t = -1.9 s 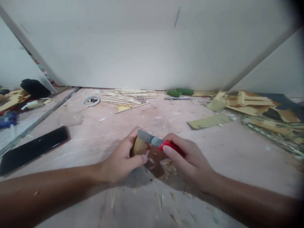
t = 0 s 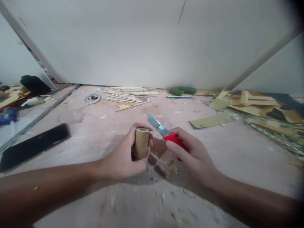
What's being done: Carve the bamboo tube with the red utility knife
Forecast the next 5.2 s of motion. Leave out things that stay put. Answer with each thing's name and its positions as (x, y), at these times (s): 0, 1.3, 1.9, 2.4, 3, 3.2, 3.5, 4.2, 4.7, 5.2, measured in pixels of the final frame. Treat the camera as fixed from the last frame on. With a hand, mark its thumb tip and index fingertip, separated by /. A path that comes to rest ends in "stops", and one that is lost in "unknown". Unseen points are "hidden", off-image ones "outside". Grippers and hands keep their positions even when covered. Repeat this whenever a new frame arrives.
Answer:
red utility knife: (167, 135) (158, 157) (159, 151) (156, 156) (157, 155) (157, 155) (157, 155) (158, 159) (159, 151) (173, 131)
left hand: (149, 164)/(152, 133) (161, 165)/(148, 148) (161, 156)/(144, 146) (163, 165)/(150, 145) (164, 165)/(149, 146) (164, 165)/(149, 144) (162, 167)/(150, 142) (158, 173)/(143, 153) (162, 162)/(144, 145) (154, 154)/(144, 140)
right hand: (166, 139)/(167, 143) (156, 160)/(161, 167) (157, 154)/(160, 161) (156, 161)/(164, 168) (156, 159)/(162, 166) (156, 160)/(162, 166) (156, 158)/(162, 166) (158, 161)/(164, 170) (157, 159)/(161, 161) (170, 136)/(161, 132)

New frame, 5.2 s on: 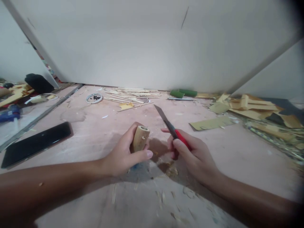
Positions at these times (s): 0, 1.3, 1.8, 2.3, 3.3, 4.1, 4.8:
short bamboo tube: (140, 140) (140, 139) (142, 140) (142, 140) (144, 143) (144, 144) (146, 145)
red utility knife: (174, 132) (158, 152) (158, 153) (157, 152) (157, 155) stops
left hand: (156, 153)/(146, 140) (160, 159)/(148, 141) (163, 159)/(148, 141) (163, 158)/(147, 144) (162, 164)/(148, 149) (160, 167)/(149, 150) (161, 167)/(150, 152)
right hand: (171, 137)/(162, 132) (162, 156)/(164, 159) (161, 155)/(162, 156) (159, 155)/(162, 156) (158, 155)/(169, 163) (158, 157)/(169, 165) (158, 156)/(169, 166)

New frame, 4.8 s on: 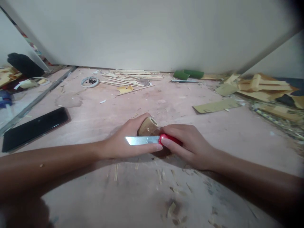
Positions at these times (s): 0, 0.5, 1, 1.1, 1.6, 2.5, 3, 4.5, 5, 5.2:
red utility knife: (159, 139) (159, 138) (159, 137) (160, 138) (163, 134) (162, 135) stops
left hand: (162, 148)/(151, 134) (164, 149)/(149, 132) (165, 145)/(149, 130) (164, 146)/(149, 130) (158, 135)/(149, 130) (153, 137)/(147, 130) (160, 138)/(150, 131) (163, 148)/(149, 129) (160, 147)/(147, 131) (160, 147)/(146, 130)
right hand: (160, 138)/(170, 147) (159, 138)/(167, 144) (160, 135)/(167, 144) (161, 134)/(169, 144) (164, 131)/(170, 142) (162, 132)/(168, 143) stops

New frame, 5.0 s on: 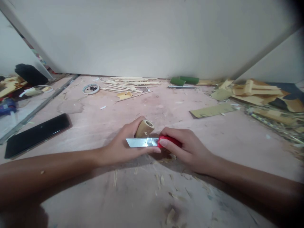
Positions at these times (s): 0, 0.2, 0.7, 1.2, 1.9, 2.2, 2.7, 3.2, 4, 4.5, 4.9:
short bamboo tube: (144, 130) (144, 130) (144, 130) (144, 131) (144, 133) (145, 134) (147, 136) (143, 132) (143, 131) (142, 128) (142, 128)
left hand: (158, 152)/(145, 136) (158, 151)/(145, 136) (158, 151)/(145, 136) (163, 150)/(146, 137) (160, 157)/(150, 139) (159, 159)/(150, 140) (159, 160)/(152, 142) (159, 156)/(145, 140) (159, 151)/(144, 137) (162, 147)/(148, 135) (160, 146)/(149, 133)

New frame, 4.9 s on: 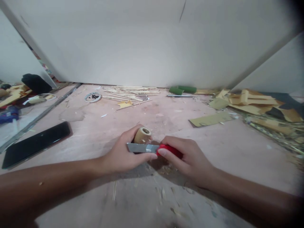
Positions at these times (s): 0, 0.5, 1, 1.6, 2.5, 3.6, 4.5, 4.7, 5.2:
red utility knife: (158, 149) (158, 150) (158, 148) (158, 146) (163, 137) (157, 150) stops
left hand: (160, 157)/(149, 143) (161, 158)/(149, 143) (161, 156)/(145, 144) (159, 154)/(142, 146) (153, 146)/(149, 143) (163, 159)/(154, 139) (163, 161)/(155, 143) (163, 162)/(155, 145) (163, 162)/(155, 146)
right hand: (158, 148)/(164, 157) (158, 148)/(165, 158) (158, 147)/(162, 157) (159, 147)/(161, 155) (164, 137)/(165, 147) (157, 151)/(164, 159) (157, 153)/(167, 161) stops

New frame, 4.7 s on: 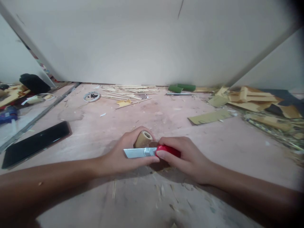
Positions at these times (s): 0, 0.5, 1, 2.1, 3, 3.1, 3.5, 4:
short bamboo tube: (143, 141) (142, 141) (141, 140) (138, 136) stops
red utility knife: (156, 151) (156, 151) (155, 150) (155, 146) (158, 141) (170, 123) (162, 136) (156, 147)
left hand: (162, 160)/(154, 143) (162, 160)/(154, 144) (161, 158)/(147, 145) (159, 153)/(147, 137) (158, 142)/(140, 143) (157, 140)/(139, 144) (155, 148)/(145, 139) (159, 154)/(148, 133)
right hand: (156, 151)/(168, 159) (155, 151)/(167, 158) (156, 150)/(163, 156) (156, 147)/(160, 154) (159, 141)/(159, 147) (172, 125)/(171, 139) (162, 139)/(162, 146) (156, 147)/(161, 156)

